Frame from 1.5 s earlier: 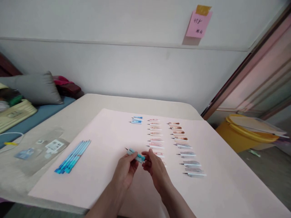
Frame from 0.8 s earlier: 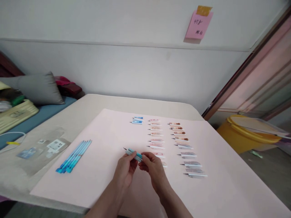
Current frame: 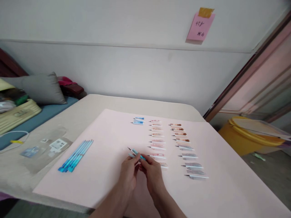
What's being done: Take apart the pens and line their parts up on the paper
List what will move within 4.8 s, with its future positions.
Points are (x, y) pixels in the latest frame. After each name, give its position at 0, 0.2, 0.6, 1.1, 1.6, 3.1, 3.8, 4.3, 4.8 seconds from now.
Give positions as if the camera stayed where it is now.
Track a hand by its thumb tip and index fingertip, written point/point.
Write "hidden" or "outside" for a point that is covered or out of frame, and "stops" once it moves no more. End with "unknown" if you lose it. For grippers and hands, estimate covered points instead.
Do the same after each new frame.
blue pen parts (barrel, front section and refill): (137, 154) (137, 153) (142, 151) (141, 152) (138, 156) (139, 154) (142, 155) (141, 151) (137, 148)
left hand: (140, 154)/(140, 155) (142, 154)/(140, 154) (120, 148)/(123, 146) (122, 149)/(125, 149) (123, 144)/(123, 143) (137, 153)/(136, 148) (139, 152)/(139, 151) (137, 149)/(136, 149) (134, 146)/(133, 146)
right hand: (140, 159)/(139, 154) (142, 157)/(141, 153) (147, 154)/(146, 150) (147, 155)/(146, 151) (143, 158)/(142, 154) (144, 157)/(142, 153) (146, 156)/(144, 152) (150, 150)/(148, 149) (152, 150)/(150, 149)

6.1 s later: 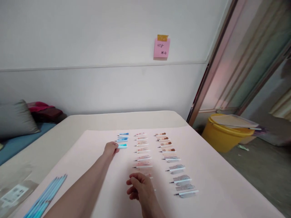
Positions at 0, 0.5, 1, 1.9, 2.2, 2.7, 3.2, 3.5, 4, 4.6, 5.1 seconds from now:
blue gradient pen: hidden hidden hidden (36, 206) (69, 196) (114, 194) (113, 199) (112, 196) (115, 194) (115, 194) (113, 190)
left hand: (120, 145)/(118, 145) (116, 144)/(115, 144) (98, 171)/(98, 172) (50, 197)/(52, 196) (76, 187)/(71, 191) (109, 181)/(113, 178) (109, 182)/(112, 182) (111, 178)/(108, 190) (110, 179)/(111, 182) (109, 179)/(110, 179) (102, 176)/(101, 177)
right hand: (131, 177)/(130, 176) (130, 177)/(129, 176) (128, 181)/(127, 180) (119, 194)/(118, 193) (119, 195)/(119, 194) (118, 192)/(114, 206) (117, 194)/(111, 209) (114, 199)/(116, 212) (117, 199)/(116, 208) stops

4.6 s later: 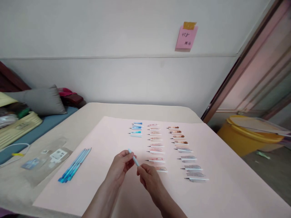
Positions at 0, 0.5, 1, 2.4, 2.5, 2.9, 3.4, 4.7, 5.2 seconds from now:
blue gradient pen: (138, 165) (134, 162) (137, 163) (140, 162) (140, 162) (139, 164) (149, 171) (139, 162) (138, 159)
left hand: (133, 153)/(132, 154) (125, 151)/(124, 152) (129, 153)/(128, 154) (136, 156)/(135, 156) (136, 157)/(135, 157) (135, 158)/(133, 158) (147, 170)/(146, 167) (138, 159)/(137, 158) (139, 159)/(138, 159)
right hand: (139, 169)/(139, 174) (139, 169)/(139, 176) (140, 165)/(147, 171) (145, 163)/(149, 170) (145, 163)/(149, 170) (144, 163)/(147, 171) (150, 159)/(146, 158) (149, 158)/(142, 160) (141, 162)/(141, 159)

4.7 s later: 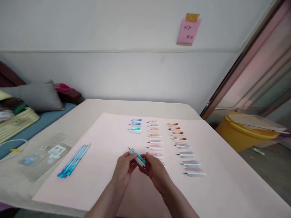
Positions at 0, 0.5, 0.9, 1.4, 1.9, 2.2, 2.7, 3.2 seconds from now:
blue gradient pen: (138, 157) (137, 155) (140, 157) (139, 155) (135, 145) (134, 137) stops
left hand: (137, 154)/(137, 154) (138, 154)/(137, 154) (136, 151)/(135, 153) (135, 152)/(135, 151) (130, 143)/(129, 142) (131, 136)/(129, 135) (133, 134)/(132, 134) (129, 139)/(127, 136)
right hand: (148, 153)/(142, 156) (140, 157)/(140, 154) (142, 157)/(142, 154) (145, 152)/(143, 152) (151, 149)/(148, 151) (152, 148)/(150, 151) (150, 151)/(147, 152) (154, 149)/(150, 151)

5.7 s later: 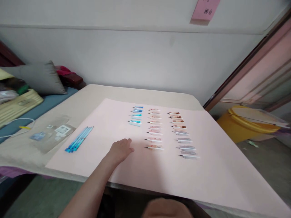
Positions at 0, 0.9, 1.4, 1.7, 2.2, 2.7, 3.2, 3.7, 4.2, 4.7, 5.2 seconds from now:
left hand: (131, 149)/(131, 145) (131, 139)/(129, 139) (131, 136)/(129, 140) (132, 140)/(131, 142) (120, 137)/(119, 137) (121, 139)/(120, 138) (122, 140)/(121, 138) (122, 141)/(122, 138) (117, 139)/(116, 137) (102, 135)/(99, 134) (89, 136)/(88, 136)

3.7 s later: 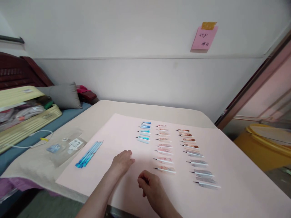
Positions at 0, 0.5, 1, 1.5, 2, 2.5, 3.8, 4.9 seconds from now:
blue gradient pen: (92, 155) (92, 155) (92, 155) (93, 155) (142, 160) (146, 171) (144, 166) (141, 162)
left hand: (133, 158)/(132, 155) (128, 156)/(127, 153) (113, 150)/(111, 148) (102, 150)/(100, 150) (140, 156)/(139, 157) (140, 150)/(143, 149) (141, 150)/(140, 151) (128, 145)/(127, 145)
right hand: (141, 179)/(139, 183) (140, 180)/(139, 184) (139, 180)/(139, 186) (141, 180)/(141, 186) (146, 166)/(143, 165) (147, 166)/(141, 169) (144, 168)/(144, 178) (146, 169)/(144, 176)

